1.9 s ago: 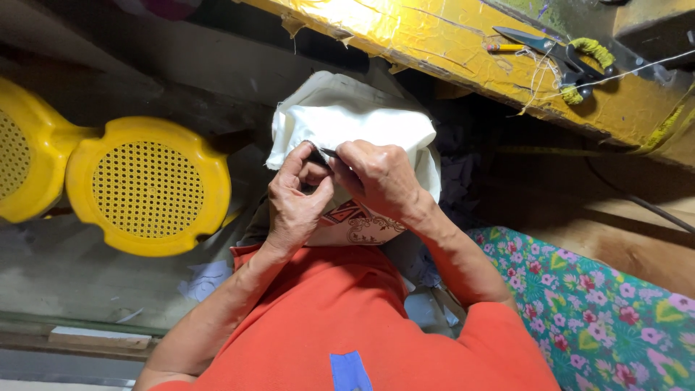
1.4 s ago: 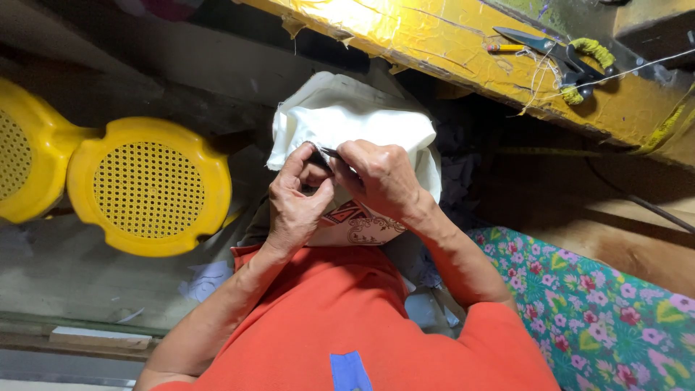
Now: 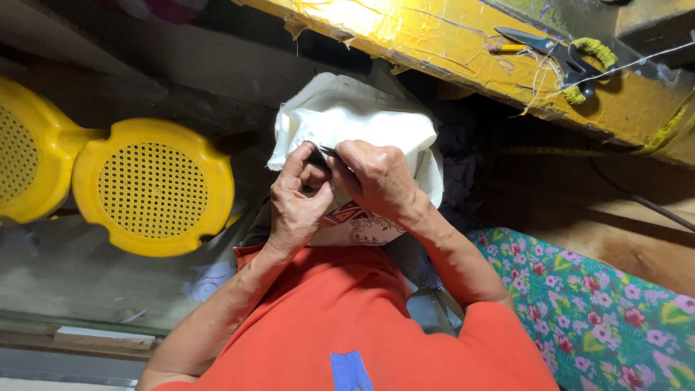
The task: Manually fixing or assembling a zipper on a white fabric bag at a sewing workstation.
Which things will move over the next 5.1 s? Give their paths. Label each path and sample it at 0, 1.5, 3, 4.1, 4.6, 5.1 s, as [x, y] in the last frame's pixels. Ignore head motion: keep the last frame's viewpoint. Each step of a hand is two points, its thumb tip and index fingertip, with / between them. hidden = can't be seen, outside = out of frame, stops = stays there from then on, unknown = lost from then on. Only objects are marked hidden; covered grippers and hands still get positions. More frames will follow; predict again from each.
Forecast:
small black thread snips: [331, 153] [332, 151] [345, 175] [330, 165] [328, 164] [325, 162]
left hand: [330, 183]/[317, 147] [332, 185]/[313, 143] [316, 168]/[305, 146] stops
right hand: [332, 161]/[341, 165] [330, 159]/[342, 163] [336, 180]/[340, 181] [326, 167]/[331, 170] stops

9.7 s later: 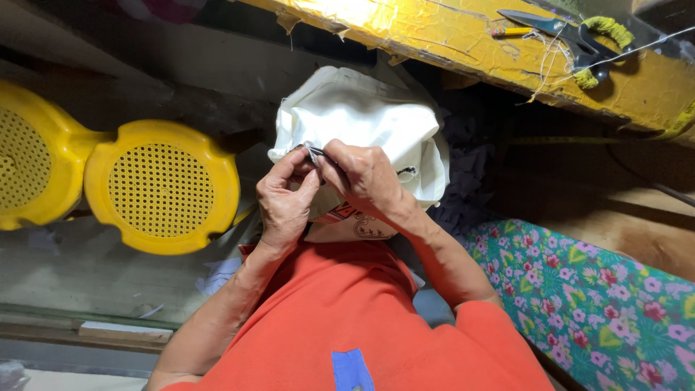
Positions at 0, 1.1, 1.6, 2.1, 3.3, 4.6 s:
white fabric bag: [353, 137] [354, 138] [354, 139] [341, 156] [371, 160] [353, 155]
small black thread snips: [327, 156] [325, 156] [330, 159] [377, 158] [417, 88] [386, 148]
left hand: [323, 170]/[310, 150] [326, 170]/[314, 151] [324, 171]/[312, 151] [300, 146]/[287, 129] [362, 177]/[359, 173] [338, 100]/[333, 103]
right hand: [319, 159]/[328, 168] [319, 161]/[329, 171] [321, 160]/[330, 169] [354, 160]/[360, 148] [386, 95]/[392, 105] [366, 149]/[370, 141]

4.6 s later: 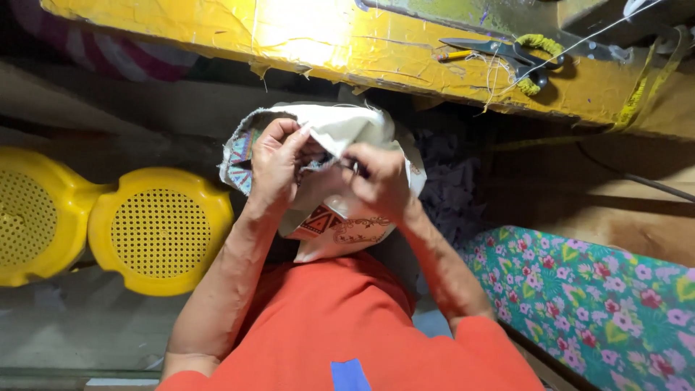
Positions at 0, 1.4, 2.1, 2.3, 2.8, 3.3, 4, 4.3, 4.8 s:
small black thread snips: [355, 166] [331, 155] [329, 158] stops
left hand: [310, 130]/[306, 133] [322, 159]/[315, 148] [322, 163]/[314, 149] [323, 165]/[316, 150] [321, 161]/[317, 154] [325, 165]/[320, 155] [323, 168]/[317, 154] stops
right hand: [338, 169]/[340, 161] [327, 155]/[333, 165] [331, 160]/[335, 174] [330, 160]/[334, 175] [327, 164]/[336, 175] [332, 164]/[335, 179] [328, 165]/[335, 178] stops

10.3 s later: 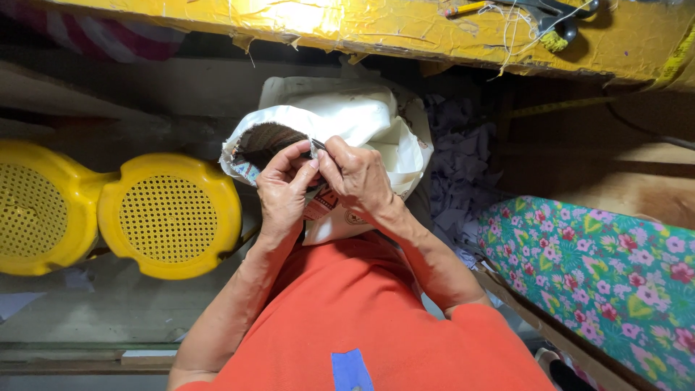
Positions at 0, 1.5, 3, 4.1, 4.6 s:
small black thread snips: [320, 146] [320, 144] [319, 152] [320, 162] [321, 161]
left hand: [316, 161]/[308, 144] [316, 165]/[305, 142] [312, 155]/[306, 144] [305, 160]/[299, 155] [303, 159]/[299, 153]
right hand: [319, 148]/[329, 167] [318, 145]/[326, 165] [315, 157]/[330, 168] [312, 165]/[327, 172] [315, 163]/[330, 172]

